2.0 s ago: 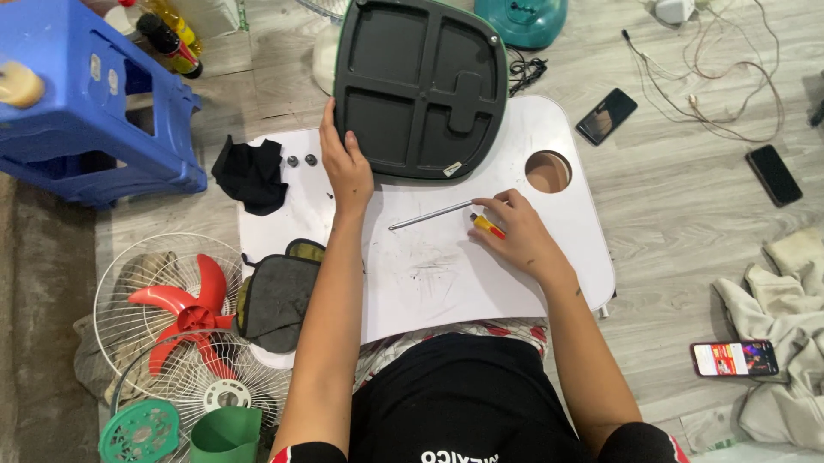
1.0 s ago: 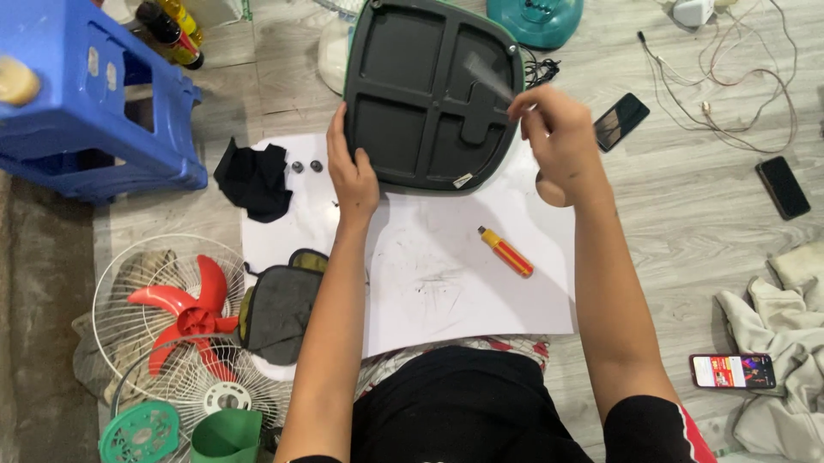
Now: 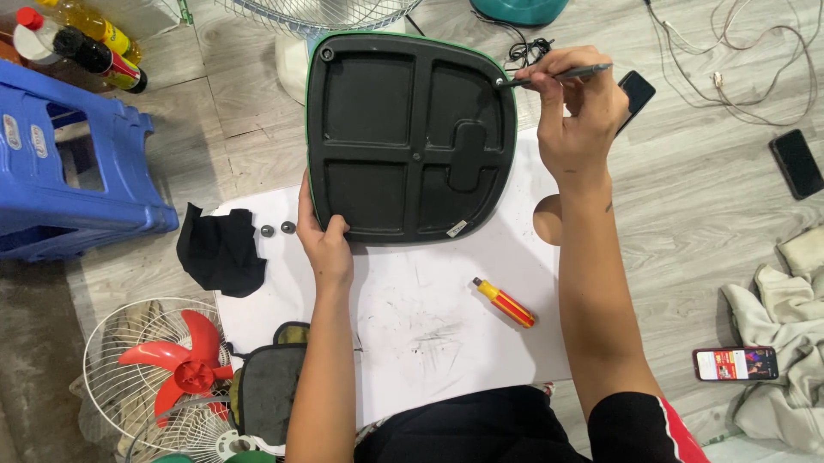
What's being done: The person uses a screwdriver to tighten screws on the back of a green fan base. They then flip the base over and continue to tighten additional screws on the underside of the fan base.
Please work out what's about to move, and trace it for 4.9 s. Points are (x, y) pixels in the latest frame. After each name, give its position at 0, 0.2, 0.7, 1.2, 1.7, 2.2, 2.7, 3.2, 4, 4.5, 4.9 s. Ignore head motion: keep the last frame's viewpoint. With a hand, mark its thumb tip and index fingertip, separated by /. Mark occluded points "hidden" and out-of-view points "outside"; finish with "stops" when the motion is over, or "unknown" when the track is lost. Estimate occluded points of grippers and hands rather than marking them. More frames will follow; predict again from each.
green fan base with black underside: (412, 144) (413, 141) (411, 140) (411, 140) (413, 140) (404, 163) (412, 167) (407, 159) (434, 170) stops
red and yellow screwdriver handle: (506, 304) (506, 304) (506, 304) (506, 304) (506, 304) (506, 304) (506, 304) (506, 304) (506, 304) (506, 304) (489, 275)
metal screwdriver shaft: (556, 76) (556, 78) (551, 82) (544, 80) (539, 83) hidden hidden hidden (422, 179) (427, 185) (410, 175)
left hand: (342, 230)/(310, 166) (342, 230)/(313, 167) (341, 230)/(313, 165) (342, 224)/(313, 164) (340, 216)/(313, 159) (326, 216)/(296, 158) (325, 218)/(299, 158) (321, 211)/(293, 150) (344, 207)/(374, 164) (390, 191)/(395, 186) (381, 186)/(387, 181)
right hand: (536, 64)/(550, 66) (532, 67)/(558, 69) (516, 70)/(549, 73) (513, 65)/(532, 69) (527, 84)/(525, 84) (513, 66)/(567, 11) (527, 58)/(550, 34) (536, 62)/(539, 46) (466, 169)/(460, 165) (464, 212)/(467, 185) (486, 284)/(474, 257)

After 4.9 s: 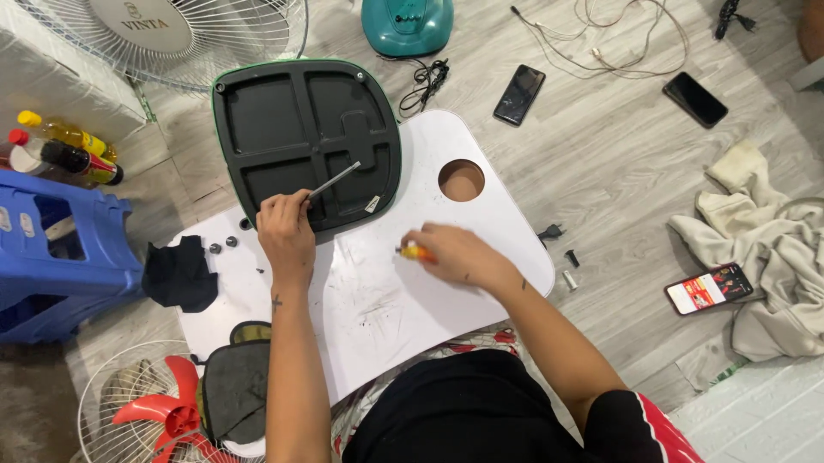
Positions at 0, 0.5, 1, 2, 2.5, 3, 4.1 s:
red and yellow screwdriver handle: (422, 253) (389, 172) (395, 169) (421, 44) (415, 47) (418, 47) (394, 61)
metal screwdriver shaft: (330, 183) (337, 186) (336, 192) (382, 71) (379, 73) (380, 71) hidden
left hand: (307, 195)/(313, 191) (307, 200)/(312, 196) (303, 201)/(310, 200) (314, 206)/(289, 181) (281, 213)/(283, 181) (281, 231)/(276, 179) (284, 227)/(280, 173)
right hand: (426, 266)/(410, 244) (387, 182)/(377, 169) (386, 184)/(385, 159) (392, 56)/(417, 9) (388, 61)/(412, 14) (390, 61)/(417, 14) (365, 67)/(371, 27)

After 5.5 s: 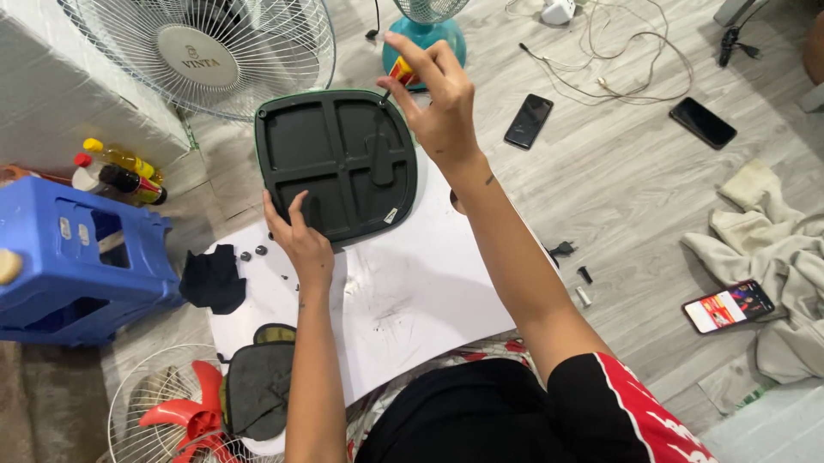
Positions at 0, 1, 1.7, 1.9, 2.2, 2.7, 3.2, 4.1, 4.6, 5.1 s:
red and yellow screwdriver handle: (404, 69) (414, 59) (410, 61) (406, 69) (400, 71) (399, 66) (384, 75) (382, 76) (377, 78) hidden
metal screwdriver shaft: (386, 95) (387, 92) (383, 96) (382, 98) (379, 101) (379, 98) (368, 104) (372, 103) (374, 104) (378, 109)
right hand: (376, 80)/(386, 38) (378, 74)/(400, 37) (383, 74)/(395, 41) (377, 66)/(398, 63) (391, 80)/(386, 63) (379, 69)/(385, 60) (367, 69)/(376, 65) (383, 53)/(378, 68) (374, 57)/(387, 75) (393, 87)/(407, 87)

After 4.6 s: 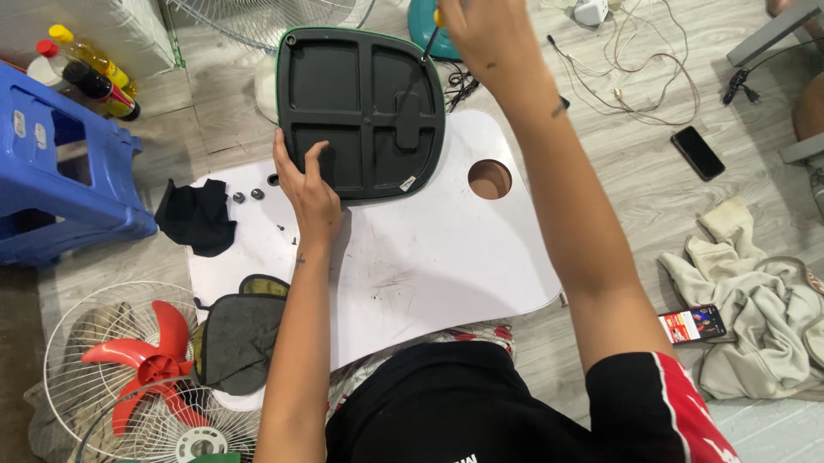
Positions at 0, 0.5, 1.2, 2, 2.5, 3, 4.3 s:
red and yellow screwdriver handle: (442, 13) hidden hidden outside outside hidden (451, 26)
metal screwdriver shaft: (430, 42) (432, 51) (431, 54) (433, 15) hidden hidden (416, 30)
left hand: (313, 179)/(326, 144) (314, 179)/(327, 146) (315, 182)/(328, 150) (319, 192)/(321, 142) (328, 199)/(325, 150) (321, 198)/(322, 149) (325, 204)/(317, 154)
right hand: outside/(451, 14) (456, 28)/(469, 33) (467, 40)/(456, 36) outside (461, 6)/(457, 18) (453, 10)/(468, 77) (431, 44)/outside

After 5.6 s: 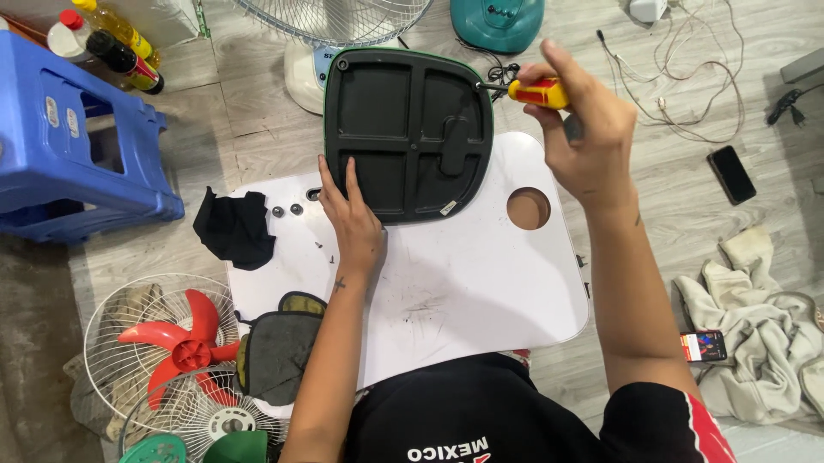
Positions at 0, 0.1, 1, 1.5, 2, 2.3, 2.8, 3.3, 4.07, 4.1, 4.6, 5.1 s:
green fan base with black underside: (409, 139) (409, 139) (409, 139) (409, 139) (409, 139) (409, 139) (409, 139) (409, 139) (416, 142) (417, 140) (554, 120) (626, 217)
red and yellow screwdriver handle: (541, 91) (544, 85) (555, 77) (533, 81) (542, 74) (527, 83) (541, 70) (544, 78) (511, 121) (512, 120) (671, 133) (742, 270)
metal screwdriver shaft: (494, 87) (497, 88) (501, 84) (493, 83) (497, 82) (492, 83) (493, 79) (498, 82) (548, 202) (549, 202) (643, 218) (679, 309)
left hand: (355, 211)/(353, 160) (355, 211)/(354, 160) (356, 211)/(353, 160) (356, 211)/(352, 160) (355, 212)/(351, 162) (355, 211)/(352, 161) (355, 211)/(350, 161) (355, 213)/(350, 161) (354, 204)/(325, 155) (356, 203)/(326, 155) (454, 192)/(435, 141) (498, 274)/(506, 216)
right hand: (530, 99)/(541, 47) (530, 92)/(545, 43) (520, 87)/(549, 27) (520, 88)/(517, 50) (508, 84)/(532, 29) (515, 95)/(501, 51) (500, 79)/(545, 15) (532, 87)/(540, 22) (479, 143)/(483, 122) (483, 141)/(487, 123) (630, 145)/(642, 135) (705, 256)/(715, 265)

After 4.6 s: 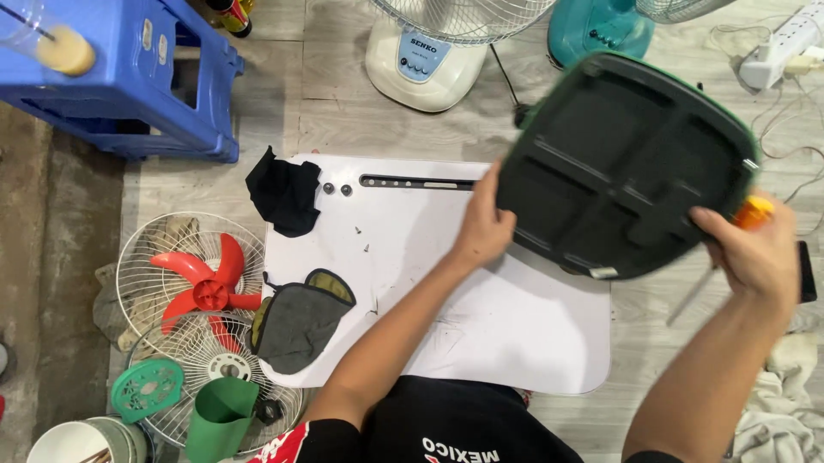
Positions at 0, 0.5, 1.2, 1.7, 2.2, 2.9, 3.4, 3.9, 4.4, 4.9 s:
green fan base with black underside: (626, 170) (674, 289) (490, 284) (474, 301) (443, 266) (454, 369) stops
red and yellow screwdriver handle: (752, 216) (790, 383) (588, 369) (554, 420) (514, 444) outside outside outside outside (269, 459)
metal screwdriver shaft: (693, 296) (704, 401) hidden hidden hidden hidden hidden outside outside (382, 462)
left hand: (500, 213)/(496, 159) (521, 307)/(547, 253) (395, 273)/(386, 223) (381, 200)/(380, 228) (397, 177)/(387, 203) (408, 389)/(425, 371) outside/(421, 399) outside outside outside/(279, 433)
right hand: (701, 216)/(717, 209) (751, 356)/(760, 369) (538, 349)/(571, 324) (497, 386)/(552, 359) (464, 421)/(485, 381) outside/(583, 442) outside outside/(407, 442) (410, 458)/(392, 447) outside/(412, 453)

